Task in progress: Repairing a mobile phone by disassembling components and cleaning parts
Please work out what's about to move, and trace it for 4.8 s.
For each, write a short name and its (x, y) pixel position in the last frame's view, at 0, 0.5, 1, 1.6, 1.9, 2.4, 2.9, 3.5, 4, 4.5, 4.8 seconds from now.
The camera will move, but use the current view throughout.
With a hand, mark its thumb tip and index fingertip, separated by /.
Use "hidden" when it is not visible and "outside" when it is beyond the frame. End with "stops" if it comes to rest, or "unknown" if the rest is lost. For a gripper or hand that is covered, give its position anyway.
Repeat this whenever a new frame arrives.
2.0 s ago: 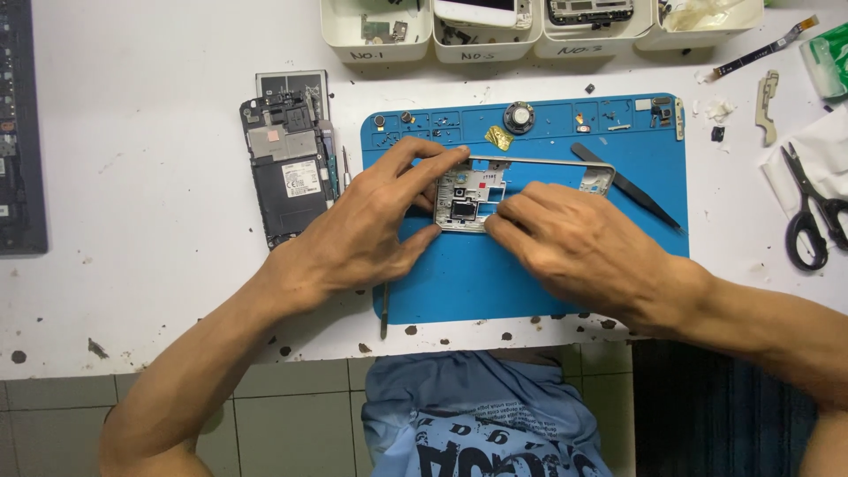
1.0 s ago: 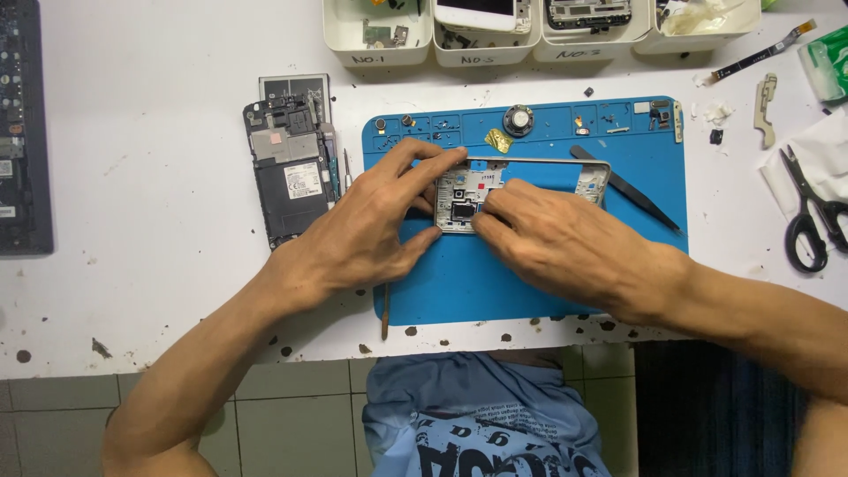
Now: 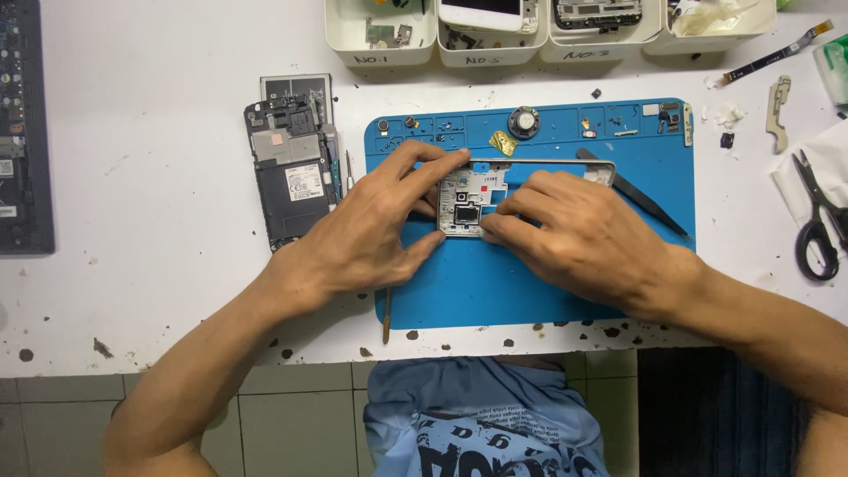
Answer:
silver phone midframe: (525, 199) (522, 201) (519, 200) (519, 202) (514, 201) (518, 199) (520, 198) (524, 200) (518, 249) (505, 256) (497, 250)
small white tissue wad: hidden hidden hidden hidden (501, 210) (540, 203) (554, 221) (578, 192) (626, 137) (654, 123) (636, 131)
left hand: (437, 237)/(467, 152) (437, 238)/(464, 154) (437, 237)/(465, 157) (436, 237)/(464, 155) (438, 240)/(463, 156) (439, 237)/(464, 153) (440, 237)/(464, 151) (446, 248)/(464, 154) (432, 253)/(470, 189) (440, 231)/(497, 186) (406, 183)/(506, 139)
right hand: (490, 226)/(492, 219) (503, 224)/(500, 226) (473, 224)/(471, 224) (467, 219)/(465, 222) (511, 216)/(507, 204) (546, 218)/(523, 185) (556, 244)/(542, 217) (578, 192)/(565, 181) (640, 132)/(602, 135) (629, 150)/(623, 123) (663, 103)/(624, 120)

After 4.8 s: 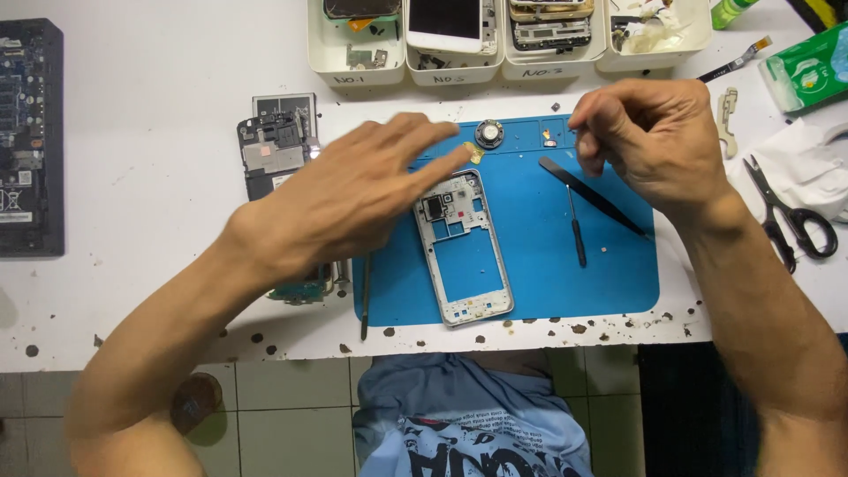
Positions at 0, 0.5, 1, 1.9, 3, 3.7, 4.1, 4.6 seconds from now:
small white tissue wad: (582, 136) (560, 148) (514, 160) hidden (458, 169) hidden hidden (457, 160)
left hand: (381, 187)/(468, 146) (432, 216)/(428, 183) (434, 242)/(440, 220) (434, 242)/(441, 244) (437, 248)/(451, 227) (434, 242)/(444, 235) (435, 245)/(446, 231) (435, 246)/(449, 227)
right hand: (598, 110)/(571, 127) (539, 162)/(536, 144) (519, 169)/(500, 148) (456, 190)/(460, 195) (463, 174)/(446, 161) (456, 182)/(454, 181) (467, 189)/(464, 188) (466, 170)/(457, 151)

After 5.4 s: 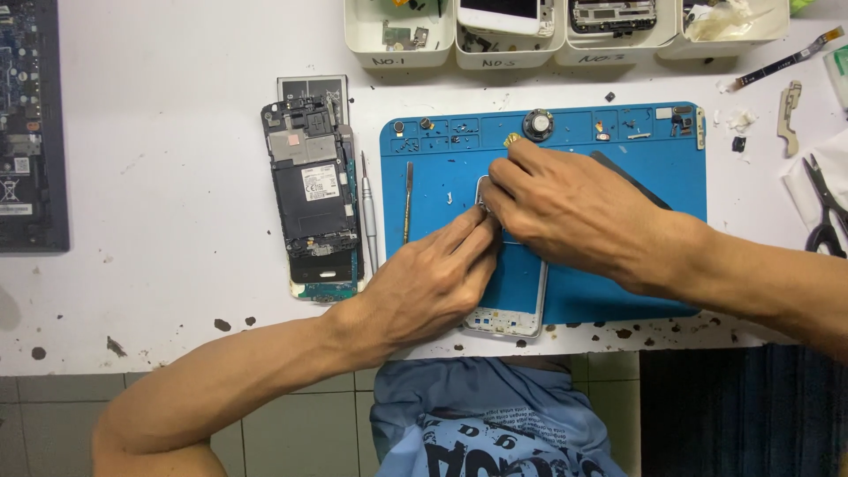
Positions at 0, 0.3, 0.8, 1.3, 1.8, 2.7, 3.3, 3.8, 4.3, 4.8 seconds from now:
silver phone midframe: (510, 257) (509, 257) (510, 257) (512, 255) (512, 254) (512, 252) (514, 253) (503, 254) (528, 247) (519, 250)
small white tissue wad: hidden hidden hidden (475, 188) (475, 177) (557, 153) (583, 141) (580, 136) (735, 64) outside
left hand: (478, 249)/(486, 243) (481, 251)/(491, 233) (477, 247)/(491, 233) (483, 248)/(501, 228) (482, 247)/(500, 229) (491, 245)/(504, 218) (485, 183)/(508, 166) (482, 183)/(482, 183) (489, 179)/(491, 180) (629, 40)/(659, 8)
right hand: (502, 195)/(502, 186) (507, 192)/(497, 178) (511, 190)/(495, 179) (501, 186)/(482, 179) (478, 177)/(488, 172) (562, 161)/(551, 130) (588, 136)/(561, 119) (579, 149)/(554, 125) (572, 142)/(552, 168) outside

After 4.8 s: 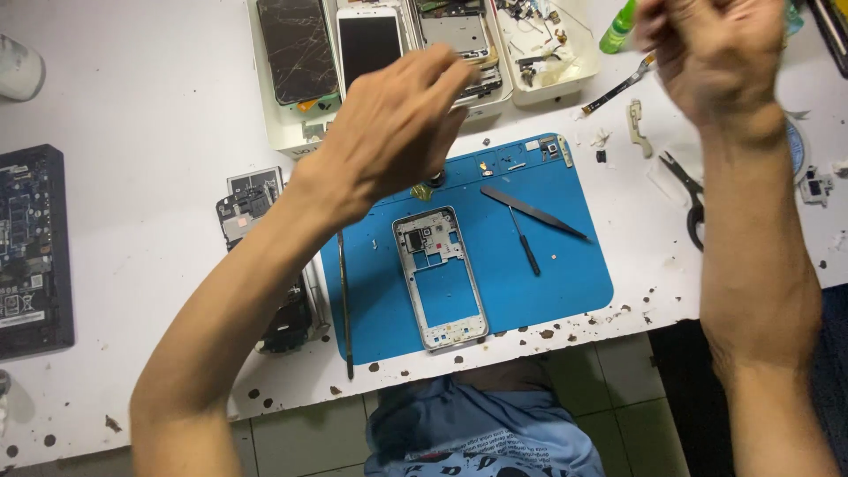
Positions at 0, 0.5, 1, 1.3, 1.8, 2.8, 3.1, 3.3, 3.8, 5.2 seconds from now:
small white tissue wad: (656, 25) outside outside outside (521, 100) hidden hidden hidden hidden hidden
small green flip-cap bottle: (619, 28) (601, 16) (579, 1) (416, 101) (382, 173) (377, 155) (378, 152) (380, 151) (383, 152) (438, 192)
left hand: (458, 107)/(466, 84) outside outside (415, 94)/(427, 51) (381, 176)/(398, 162) (372, 153)/(394, 144) (370, 149)/(387, 133) (373, 149)/(387, 131) (376, 151)/(389, 135) (421, 202)/(425, 170)
right hand: outside/(615, 10) outside outside outside (505, 109)/(501, 104) (484, 115)/(471, 118) (480, 124)/(469, 125) (478, 133)/(467, 136) (469, 141)/(460, 145) (434, 219)/(443, 205)

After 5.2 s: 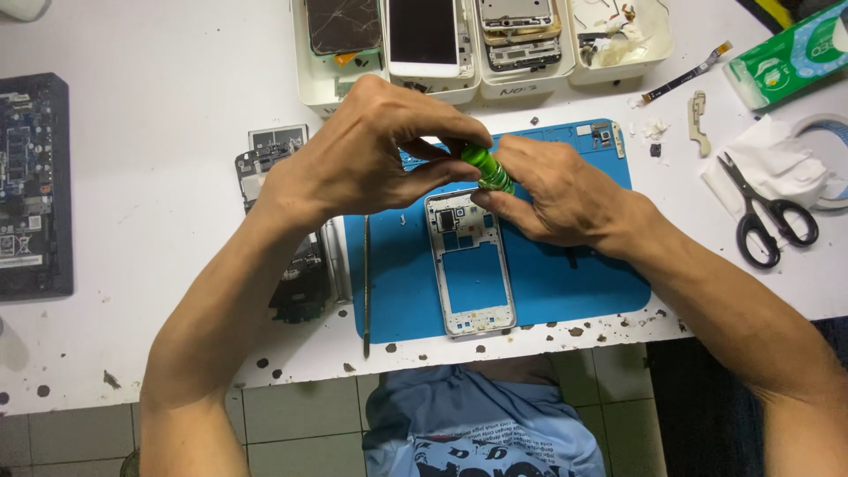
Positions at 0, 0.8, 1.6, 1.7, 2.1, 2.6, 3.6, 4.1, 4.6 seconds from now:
small white tissue wad: hidden hidden (529, 126) (522, 128) (517, 132) (510, 135) (731, 12) outside outside
small green flip-cap bottle: (488, 170) (503, 145) (491, 129) (495, 130) (482, 129) (479, 137) outside outside (702, 22)
left hand: (478, 179)/(489, 143) (502, 151)/(512, 120) (490, 152)/(503, 123) (491, 152)/(506, 126) (481, 142)/(499, 114) (472, 121)/(490, 132) outside outside (661, 38)/(671, 26)
right hand: (477, 200)/(488, 185) (515, 164)/(493, 150) (531, 140)/(533, 99) (525, 146)/(528, 112) (514, 148)/(519, 124) (509, 147)/(519, 101) outside outside outside

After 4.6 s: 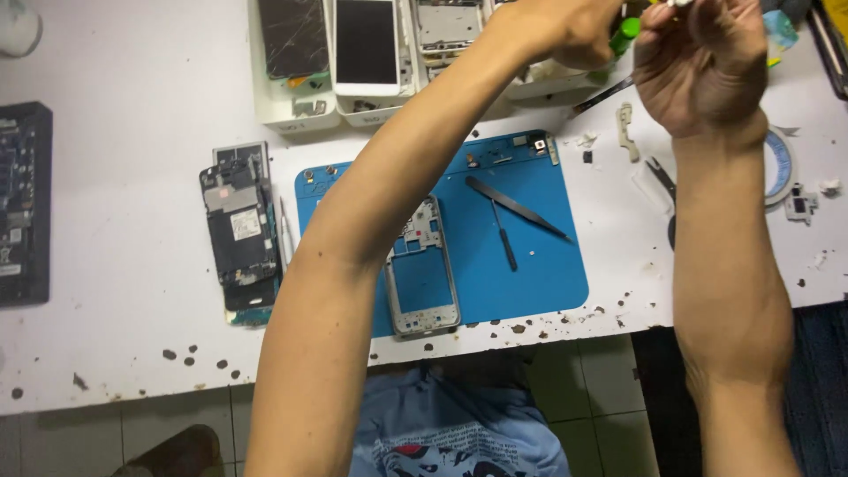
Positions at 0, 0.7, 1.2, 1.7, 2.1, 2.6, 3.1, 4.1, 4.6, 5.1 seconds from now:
small white tissue wad: (680, 3) (418, 192) hidden hidden hidden hidden hidden hidden hidden hidden
left hand: (592, 51)/(599, 40) (402, 300)/(415, 269) (411, 299)/(413, 288) (403, 289)/(405, 286) (406, 287)/(403, 291) (407, 293)/(403, 292) (406, 293)/(402, 292) (402, 300)/(413, 280) (403, 297)/(407, 289) (400, 298)/(407, 291)
right hand: outside (429, 200)/(418, 179) (408, 205)/(402, 209) (411, 206)/(397, 207) (425, 203)/(403, 203) (422, 201)/(401, 202) (423, 204)/(405, 202) (414, 205)/(393, 201) (403, 212)/(389, 206) (400, 212)/(401, 214)

